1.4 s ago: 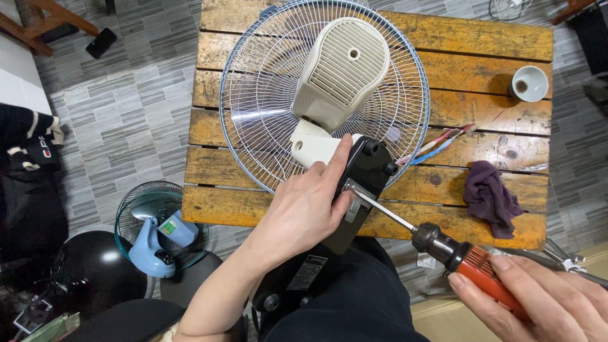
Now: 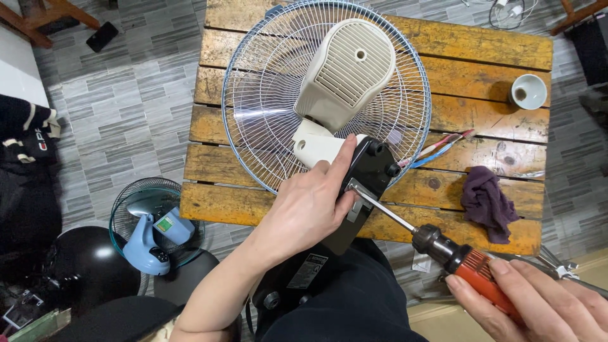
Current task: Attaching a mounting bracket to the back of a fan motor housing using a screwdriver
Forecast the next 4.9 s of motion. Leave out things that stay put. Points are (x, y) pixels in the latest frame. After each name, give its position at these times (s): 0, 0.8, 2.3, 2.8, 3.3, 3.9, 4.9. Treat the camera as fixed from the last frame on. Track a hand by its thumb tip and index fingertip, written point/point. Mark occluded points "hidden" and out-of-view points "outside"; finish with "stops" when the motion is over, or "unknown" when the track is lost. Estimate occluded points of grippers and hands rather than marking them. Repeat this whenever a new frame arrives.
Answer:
red and black screwdriver: (445, 250) (440, 247) (434, 255) (442, 247) (502, 242) (460, 260) (460, 260)
white fan with black base and blue-rimmed cage: (326, 150) (327, 151) (327, 150) (329, 150) (333, 146) (345, 147) (342, 146)
left hand: (353, 193)/(352, 136) (354, 198)/(351, 139) (355, 196)/(353, 140) (355, 194)/(353, 137) (361, 203)/(341, 129) (359, 197)/(345, 131) (361, 199)/(346, 134)
right hand: (460, 271)/(464, 275) (499, 276)/(452, 252) (446, 291)/(466, 252) (455, 267)/(479, 235) (529, 267)/(526, 243) (464, 283)/(482, 256) (461, 279)/(480, 259)

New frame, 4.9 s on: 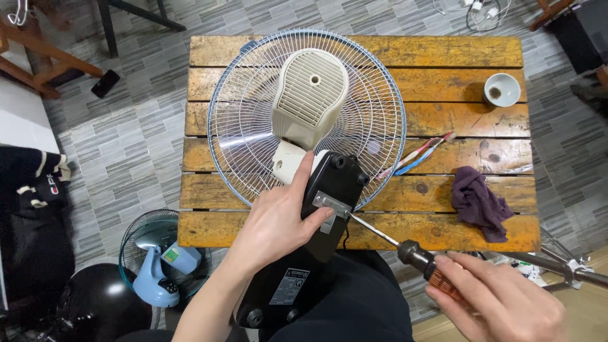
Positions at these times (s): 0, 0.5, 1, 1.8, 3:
red and black screwdriver: (424, 261) (423, 257) (419, 262) (407, 273) (407, 262)
white fan with black base and blue-rimmed cage: (306, 164) (303, 166) (300, 169) (298, 174) (295, 179)
left hand: (328, 211)/(310, 152) (328, 210)/(311, 153) (293, 222)/(299, 181) (265, 212)/(335, 232) (264, 224)/(332, 236)
right hand: (428, 279)/(440, 258) (436, 278)/(441, 248) (422, 282)/(437, 248) (421, 283)/(419, 268) (407, 284)/(436, 283)

